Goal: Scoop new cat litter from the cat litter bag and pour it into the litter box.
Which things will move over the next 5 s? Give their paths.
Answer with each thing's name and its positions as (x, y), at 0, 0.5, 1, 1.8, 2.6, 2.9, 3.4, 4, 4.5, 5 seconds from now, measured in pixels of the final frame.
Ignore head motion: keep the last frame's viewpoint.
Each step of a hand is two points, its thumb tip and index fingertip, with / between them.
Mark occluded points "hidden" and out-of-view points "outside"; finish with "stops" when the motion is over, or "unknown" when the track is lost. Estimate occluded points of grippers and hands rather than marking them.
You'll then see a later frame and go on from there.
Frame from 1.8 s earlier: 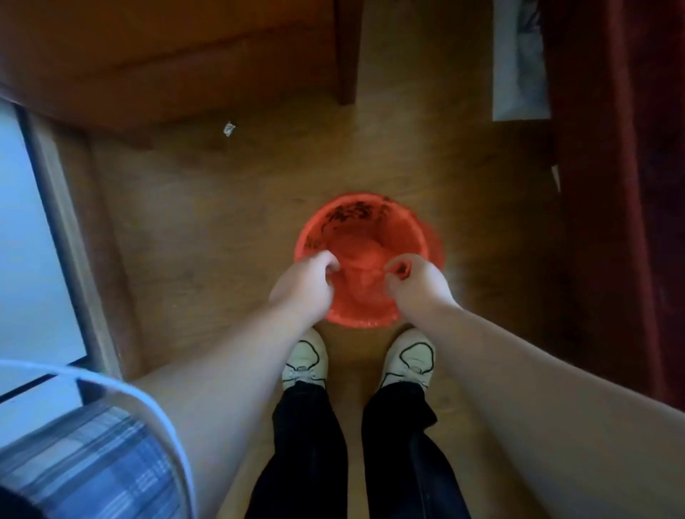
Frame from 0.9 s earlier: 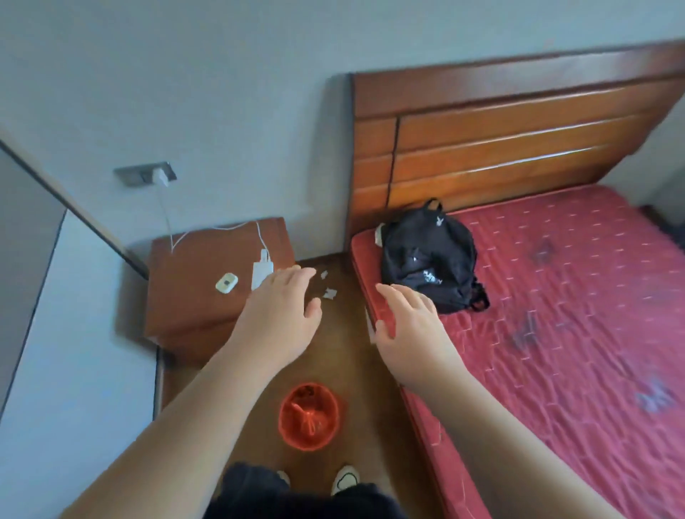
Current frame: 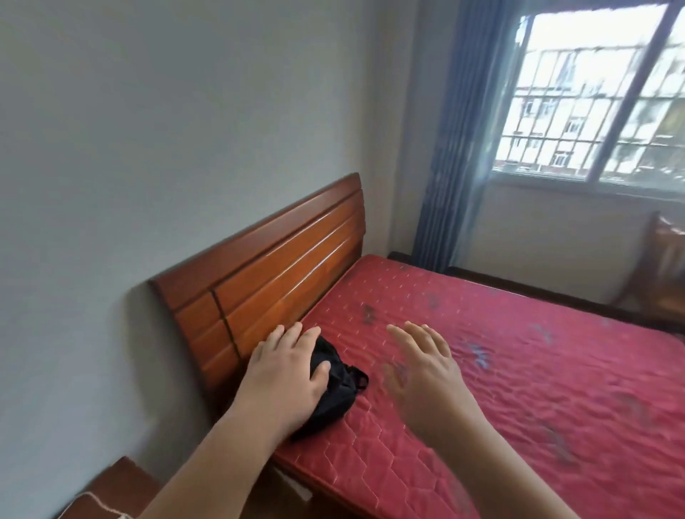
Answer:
left hand: (327, 355)/(317, 319) (665, 499)/(653, 421) unknown
right hand: (386, 360)/(391, 317) outside unknown

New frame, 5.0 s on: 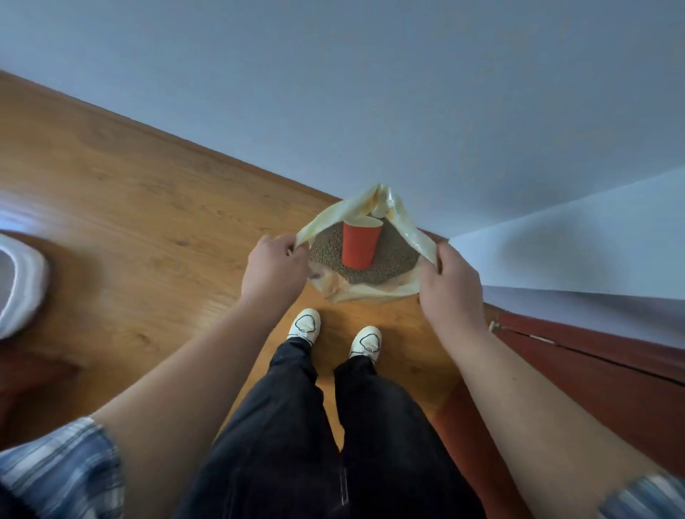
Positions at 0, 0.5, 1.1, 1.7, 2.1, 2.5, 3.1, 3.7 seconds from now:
yellow and white cat litter bag: (366, 248) (92, 235) outside outside outside outside outside (21, 322)
red paper cup: (361, 243) (7, 259) outside outside outside outside outside (9, 326)
left hand: (303, 242)/(309, 260) outside outside outside outside outside outside (24, 331)/(22, 323)
right hand: (427, 262)/(422, 271) (100, 184)/(139, 236) outside outside outside outside outside outside

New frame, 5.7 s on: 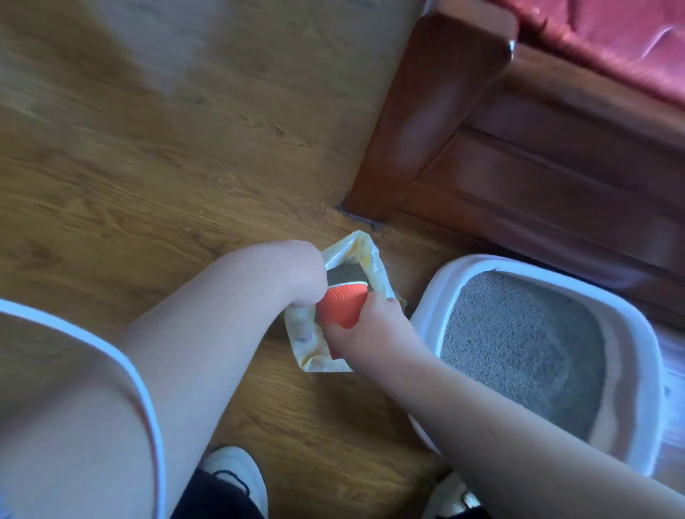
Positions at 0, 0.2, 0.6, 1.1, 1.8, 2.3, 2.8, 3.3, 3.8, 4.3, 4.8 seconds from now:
yellow and white cat litter bag: hidden (339, 308) (345, 303) (351, 305) (341, 296) (355, 295) stops
red paper cup: (344, 304) (383, 306) (333, 294) (329, 313) (308, 286) (338, 290) (437, 266) (558, 338) (538, 360) (532, 395) (553, 420)
right hand: (323, 317)/(358, 307) (367, 320)/(394, 293) (329, 317)/(345, 300) (342, 346)/(342, 340) (303, 291)/(314, 270) (320, 310)/(353, 273) (405, 290)/(441, 252) (529, 353)/(573, 325) (528, 377)/(550, 348) (530, 410)/(545, 383) (552, 435)/(564, 402)

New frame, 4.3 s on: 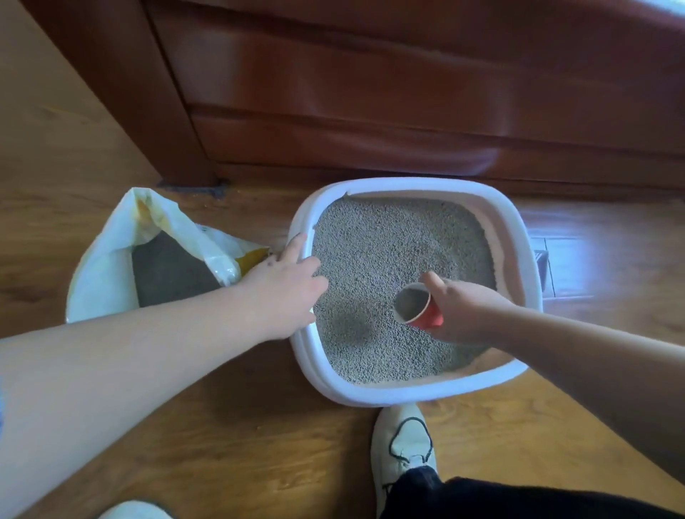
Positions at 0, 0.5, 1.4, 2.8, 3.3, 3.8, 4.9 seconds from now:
yellow and white cat litter bag: (155, 262) (155, 262) (155, 262) (155, 262) (155, 262) (132, 291) (111, 288)
red paper cup: (418, 307) (446, 323) (422, 291) (424, 270) (140, 277) (161, 301) (136, 289)
left hand: (314, 314)/(315, 283) (315, 318)/(316, 286) (314, 322)/(320, 287) (271, 283)/(286, 261) (81, 307)/(77, 233) (77, 306)/(45, 331) (58, 301)/(22, 323)
right hand: (421, 322)/(427, 290) (448, 337)/(452, 301) (428, 308)/(437, 280) (421, 280)/(427, 272) (157, 320)/(148, 257) (182, 302)/(190, 297) (132, 298)/(148, 261)

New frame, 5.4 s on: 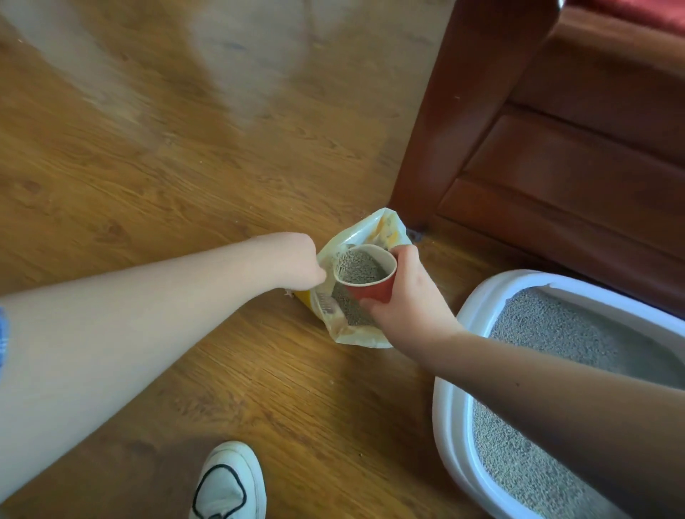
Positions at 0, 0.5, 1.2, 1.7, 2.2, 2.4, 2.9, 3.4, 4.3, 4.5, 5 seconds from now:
yellow and white cat litter bag: (388, 283) (414, 289) (414, 289) (414, 289) (414, 289) (414, 289) (414, 289) (414, 289) (357, 280) (361, 279) (370, 278)
red paper cup: (366, 274) (502, 262) (566, 398) (608, 453) (626, 488) (641, 434) (599, 466) (561, 321) (368, 305) stops
right hand: (364, 296)/(380, 261) (473, 297)/(529, 247) (563, 415)/(593, 395) (602, 472)/(625, 447) (627, 514)/(637, 481) (625, 449)/(661, 432) (592, 469)/(596, 457) (548, 335)/(577, 314) (390, 296)/(376, 248) (405, 291)/(406, 248) (419, 295)/(429, 297)

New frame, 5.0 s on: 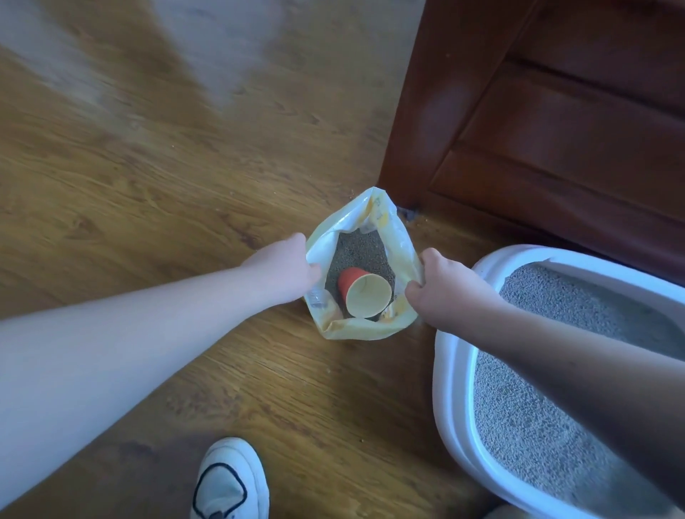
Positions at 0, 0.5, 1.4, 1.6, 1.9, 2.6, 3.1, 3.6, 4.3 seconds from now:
yellow and white cat litter bag: (362, 265) (363, 286) hidden hidden hidden hidden hidden hidden hidden
left hand: (311, 263)/(299, 263) (284, 282)/(280, 283) unknown
right hand: (415, 278)/(426, 280) (452, 286)/(444, 283) unknown

